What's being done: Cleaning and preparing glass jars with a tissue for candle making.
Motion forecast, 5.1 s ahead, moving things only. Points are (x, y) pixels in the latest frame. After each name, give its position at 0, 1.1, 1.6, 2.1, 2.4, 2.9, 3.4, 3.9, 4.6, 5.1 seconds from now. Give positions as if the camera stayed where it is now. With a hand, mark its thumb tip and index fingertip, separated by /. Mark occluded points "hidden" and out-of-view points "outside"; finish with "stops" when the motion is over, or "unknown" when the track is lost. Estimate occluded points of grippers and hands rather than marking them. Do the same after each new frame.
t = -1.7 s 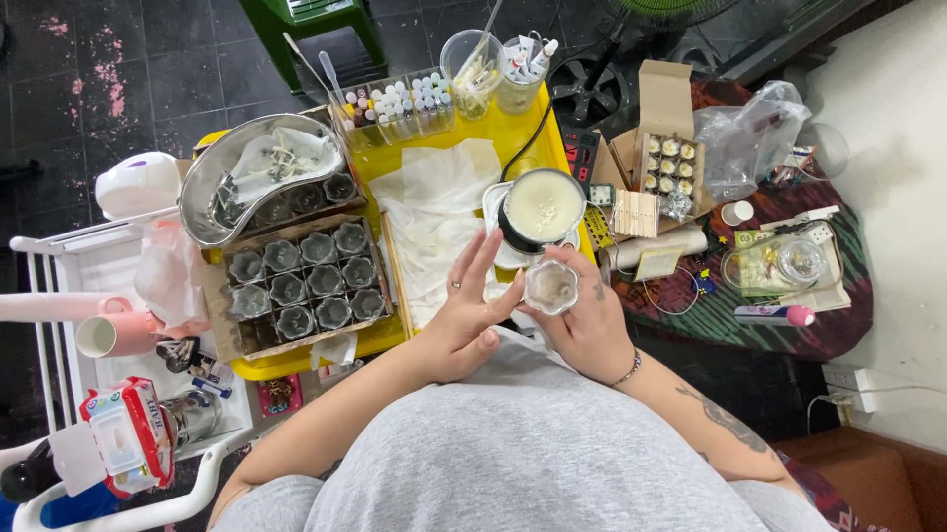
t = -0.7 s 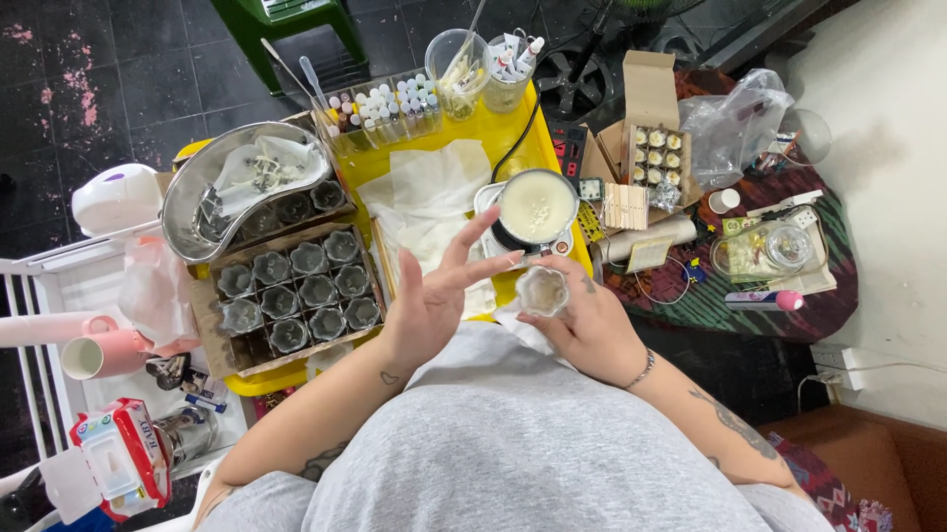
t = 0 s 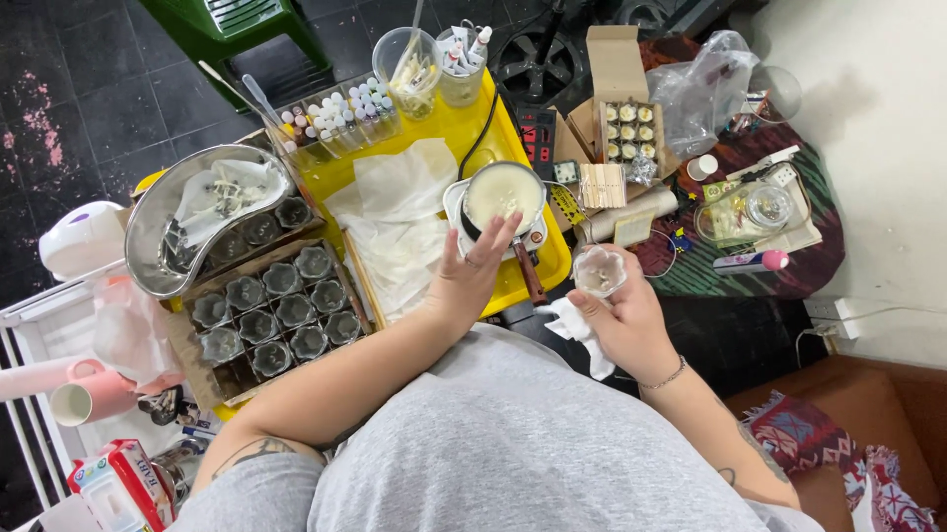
small scalloped glass jar: (599, 272) (543, 279) (485, 318) (466, 286) (488, 290) (445, 278) (436, 262) (328, 278) (272, 346) (254, 362)
crumpled white tissue: (577, 331) (545, 332) (529, 357) (527, 284) (526, 313) (508, 287) (487, 280) (502, 274) (454, 297) (449, 275)
left hand: (481, 266)/(491, 227) (463, 299)/(500, 303) (488, 360)/(446, 239) (494, 320)/(430, 219) (495, 318)/(463, 248) (440, 303)/(387, 197) (419, 278)/(399, 203) (324, 295)/(268, 231) (301, 349)/(220, 329) (277, 328)/(342, 295)
right hand: (571, 295)/(589, 254) (526, 317)/(518, 254) (500, 359)/(460, 295) (521, 236)/(478, 232) (524, 251)/(486, 244) (505, 238)/(466, 246) (486, 276)/(484, 236) (518, 243)/(501, 229) (447, 273)/(445, 283) (444, 241)/(437, 241)

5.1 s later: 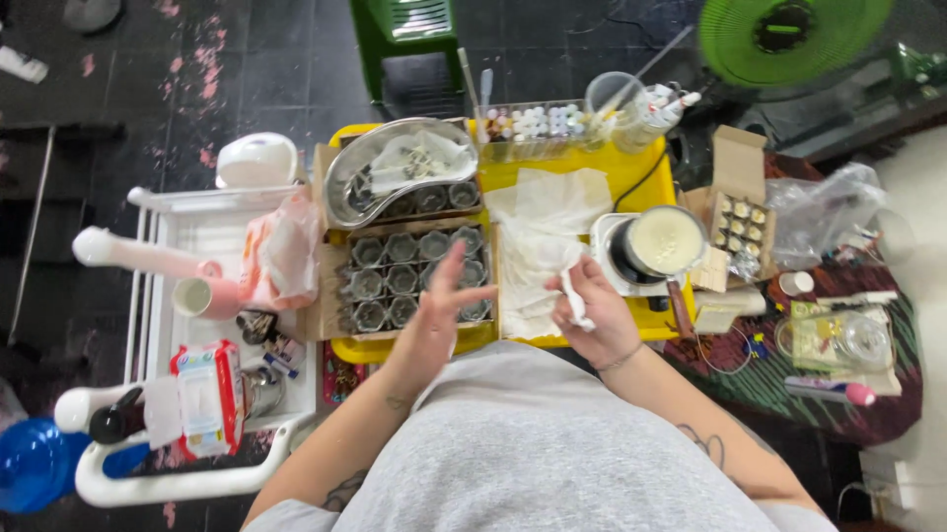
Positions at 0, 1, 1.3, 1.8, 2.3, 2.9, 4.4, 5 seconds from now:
crumpled white tissue: (574, 299) (626, 310) (623, 357) (642, 345) (606, 333) (596, 343) (554, 342) (533, 330)
left hand: (433, 295)/(484, 284) (571, 363)/(602, 302) (580, 385)/(621, 328) (570, 390)/(622, 351) (577, 386)/(608, 336) (566, 386)/(602, 345) (541, 342)/(555, 340) (492, 264)/(519, 263)
right hand: (581, 265)/(572, 264) (654, 292)/(624, 283) (616, 323)/(596, 314) (656, 307)/(625, 315) (599, 341)/(605, 346) (593, 344)/(586, 341) (556, 357)/(559, 361) (568, 348)/(541, 332)

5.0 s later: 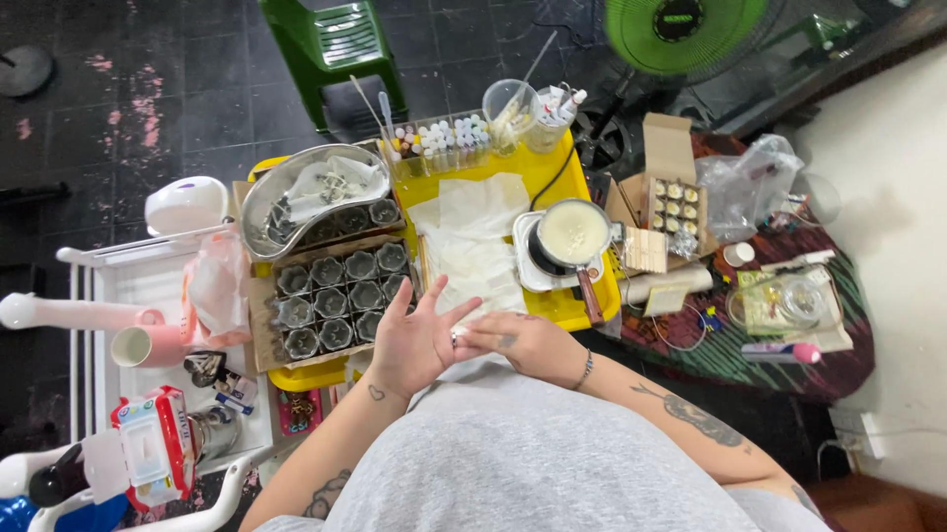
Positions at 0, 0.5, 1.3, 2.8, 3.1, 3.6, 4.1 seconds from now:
crumpled white tissue: (457, 338) (469, 337) (487, 335) hidden hidden hidden hidden
left hand: (408, 280)/(445, 275) (362, 274)/(415, 252) (494, 327)/(504, 319) (480, 313)/(489, 305) (481, 314)/(490, 306) (483, 315)/(493, 308) (473, 302)/(481, 295)
right hand: (494, 352)/(464, 339) (524, 301)/(508, 264) (491, 346)/(476, 318) (591, 308)/(596, 305) (587, 304)/(604, 294) (575, 297)/(596, 293) (578, 308)/(591, 299)

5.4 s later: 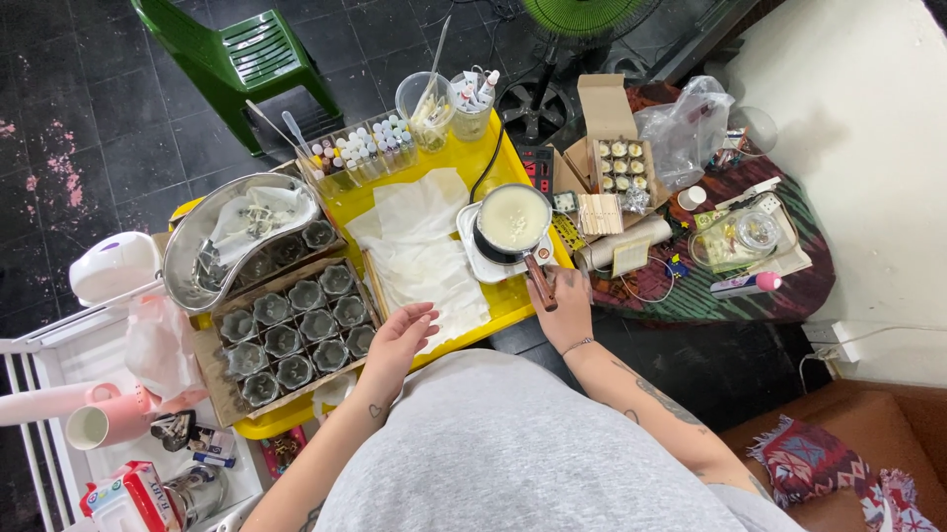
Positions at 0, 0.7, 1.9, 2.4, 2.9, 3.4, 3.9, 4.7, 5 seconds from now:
folded white tissue: hidden hidden hidden hidden hidden hidden hidden (135, 281) (322, 324)
left hand: (425, 319)/(434, 307) (427, 321)/(434, 311) (424, 320)/(431, 308) (420, 318)/(428, 307) (424, 322)/(429, 311) (398, 340)/(399, 325) (225, 397)/(215, 388) (178, 350)/(169, 340) (318, 408)/(323, 392)
right hand: (530, 285)/(548, 271) (533, 286)/(551, 275) (594, 238)/(580, 231) (601, 229)/(585, 225) (642, 207)/(656, 186) (505, 254)/(495, 256) (405, 357)/(391, 340) (339, 380)/(328, 349) (333, 316)/(305, 314)

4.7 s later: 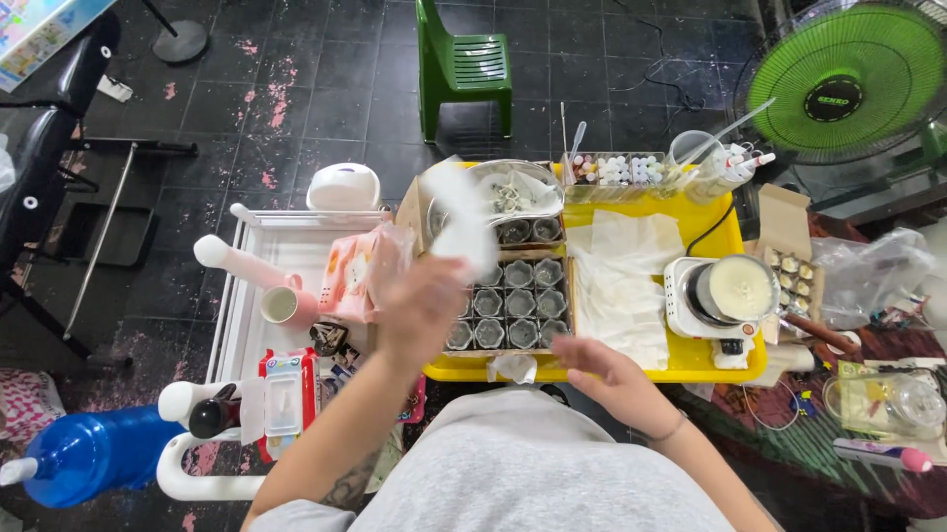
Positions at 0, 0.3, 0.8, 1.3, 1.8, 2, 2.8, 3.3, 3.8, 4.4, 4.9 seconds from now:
folded white tissue: (462, 219) (577, 320) (557, 323) (524, 322) (561, 331) (557, 337) (551, 355) (619, 380) (675, 403) (813, 429) (742, 437)
tall white spray bottle: (240, 263) (240, 263) (240, 263) (240, 263) (282, 256) (282, 259) (256, 207) (636, 305) (703, 330) (816, 383) (725, 379)
left hand: (462, 289)/(463, 277) (551, 393)/(566, 382) (231, 361)/(210, 350) (230, 283)/(184, 253) (271, 238)/(255, 234) (264, 243)/(246, 226) (271, 228)/(232, 165) (656, 326)/(665, 282) (753, 349)/(782, 310) (668, 318)/(668, 285) (686, 391)/(706, 350)
right hand: (570, 375)/(555, 342) (587, 317)/(545, 302) (560, 319)/(542, 316) (524, 316)/(510, 315) (566, 325)/(556, 317) (563, 329)/(553, 322) (554, 350)/(544, 351) (623, 392)/(619, 376) (662, 342)/(688, 303) (807, 416)/(809, 373) (732, 404)/(735, 353)

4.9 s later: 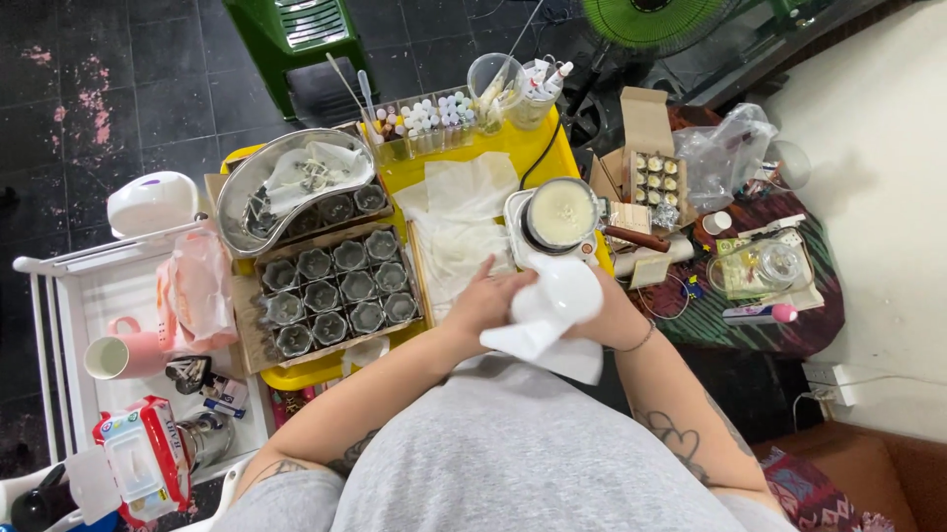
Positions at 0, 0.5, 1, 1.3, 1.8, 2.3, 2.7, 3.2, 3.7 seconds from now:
folded white tissue: (559, 355) (497, 296) (493, 281) (500, 278) (519, 319) stops
tall white spray bottle: (555, 300) (387, 257) (373, 276) (419, 264) (500, 288) (526, 279) (530, 276) (527, 279) (554, 278)
left hand: (525, 322)/(534, 277) (445, 295)/(419, 263) (437, 308)/(415, 281) (471, 303)/(454, 273) (521, 304)/(507, 276) (523, 314)/(519, 262) (519, 314)/(510, 254) (510, 314)/(493, 250) (444, 331)/(442, 299)
right hand: (547, 326)/(540, 275) (499, 281)/(502, 264) (495, 310)/(498, 291) (491, 343)/(482, 302) (539, 335)/(540, 327) (519, 310)/(543, 238) (513, 307)/(531, 240) (508, 308)/(522, 260) (546, 331)/(580, 307)

